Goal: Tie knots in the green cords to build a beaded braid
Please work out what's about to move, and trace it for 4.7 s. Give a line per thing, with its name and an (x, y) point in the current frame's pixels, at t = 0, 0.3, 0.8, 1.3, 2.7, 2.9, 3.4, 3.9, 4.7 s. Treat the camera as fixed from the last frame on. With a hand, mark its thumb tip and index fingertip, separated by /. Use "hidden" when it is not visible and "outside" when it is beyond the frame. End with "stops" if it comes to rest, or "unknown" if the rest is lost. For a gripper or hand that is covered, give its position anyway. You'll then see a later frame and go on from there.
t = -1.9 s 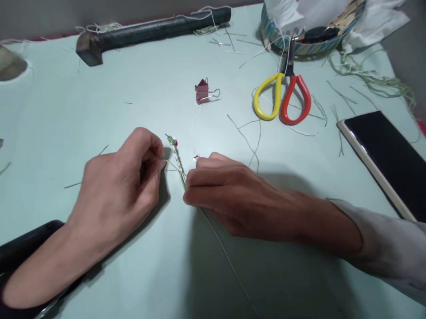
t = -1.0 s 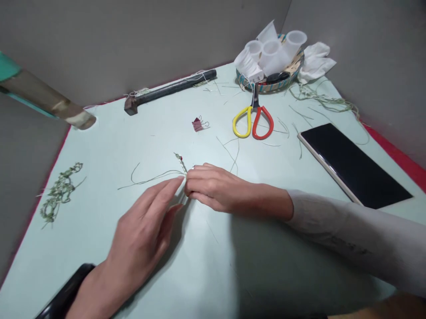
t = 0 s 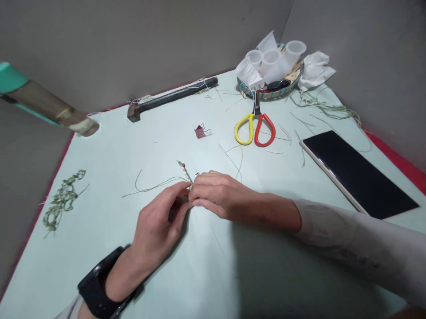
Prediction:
green cord braid with beads: (189, 178) (186, 179) (183, 185) (185, 183) (182, 181) (181, 182) (181, 182) (180, 186) (186, 191)
left hand: (185, 200)/(191, 187) (189, 199)/(191, 196) (187, 200)/(192, 203) (183, 202)/(189, 206) (186, 197)/(185, 209) (185, 198)/(185, 209) (182, 195)/(181, 205) (185, 196)/(183, 207) (187, 196)/(189, 200)
right hand: (192, 202)/(192, 207) (194, 193)/(192, 194) (193, 202)/(201, 198) (209, 216)/(207, 230) (189, 199)/(185, 195) (188, 199)/(185, 196) (183, 194)/(188, 195) (187, 190)/(183, 200) (199, 184)/(185, 192)

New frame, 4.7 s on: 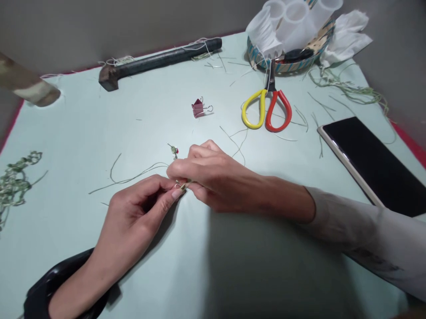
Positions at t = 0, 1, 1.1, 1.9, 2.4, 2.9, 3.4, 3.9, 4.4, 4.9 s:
green cord braid with beads: (180, 183) (180, 177) (180, 176) (176, 178) (175, 178) (176, 177) (176, 177) (175, 177) (179, 175) (179, 173)
left hand: (181, 190)/(183, 194) (180, 188)/(181, 184) (178, 188)/(182, 188) (177, 192)/(173, 188) (176, 192)/(172, 187) (179, 192)/(178, 194) (178, 191)/(180, 196) (177, 197)/(181, 199) (178, 205)/(188, 209) (176, 201)/(185, 216)
right hand: (196, 175)/(177, 185) (193, 179)/(182, 180) (194, 179)/(183, 179) (189, 188)/(192, 193) (181, 193)/(191, 195) (208, 182)/(196, 195) (210, 189)/(216, 190) (209, 164)/(218, 176) (191, 139)/(190, 146) (191, 134)/(186, 138)

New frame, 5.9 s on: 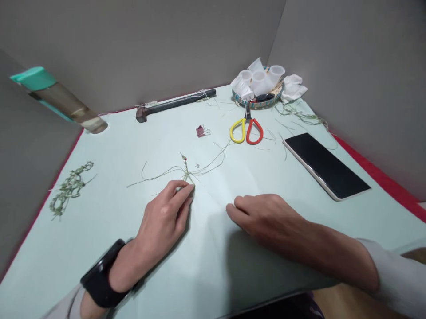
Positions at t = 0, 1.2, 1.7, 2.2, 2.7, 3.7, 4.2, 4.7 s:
right hand: (251, 214)/(243, 224) (196, 158)/(193, 165) (196, 160)/(190, 166) (195, 165)/(191, 172) (194, 166)/(193, 174) (195, 171)/(195, 175) (201, 174)/(196, 180) (189, 187)/(188, 177)

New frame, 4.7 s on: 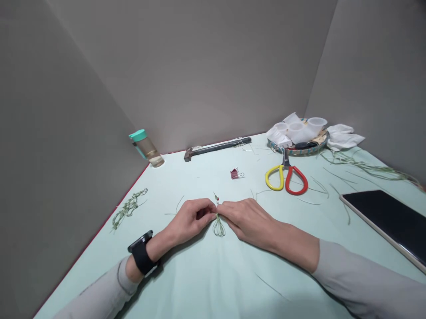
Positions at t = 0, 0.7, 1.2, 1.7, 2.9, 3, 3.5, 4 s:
left hand: (219, 217)/(218, 210) (220, 218)/(219, 209) (221, 219)/(220, 210) (221, 219)/(220, 211) (219, 218)/(216, 214) (219, 218)/(216, 214) (218, 223)/(216, 214) (207, 232)/(217, 217)
right hand: (220, 230)/(219, 218) (220, 232)/(218, 218) (220, 232)/(218, 217) (221, 232)/(219, 217) (225, 229)/(222, 216) (226, 228)/(223, 217) (241, 222)/(228, 220) (245, 230)/(232, 224)

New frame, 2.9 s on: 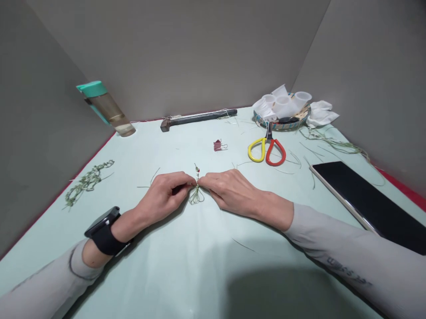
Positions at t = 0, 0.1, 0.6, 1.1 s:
left hand: (198, 189)/(195, 185) (197, 189)/(195, 185) (196, 194)/(194, 186) (185, 203)/(196, 189)
right hand: (203, 199)/(201, 188) (205, 199)/(202, 188) (220, 192)/(207, 191) (224, 199)/(210, 194)

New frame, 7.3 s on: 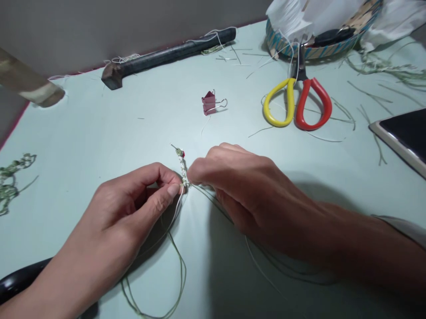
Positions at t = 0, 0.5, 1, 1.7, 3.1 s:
left hand: (177, 185)/(175, 200) (185, 182)/(180, 198) (188, 183)/(183, 209) (187, 185)/(175, 209) (186, 189)/(187, 188)
right hand: (219, 179)/(191, 190) (201, 184)/(206, 195) (215, 180)/(213, 204) (209, 172)/(208, 194) (202, 174)/(200, 186)

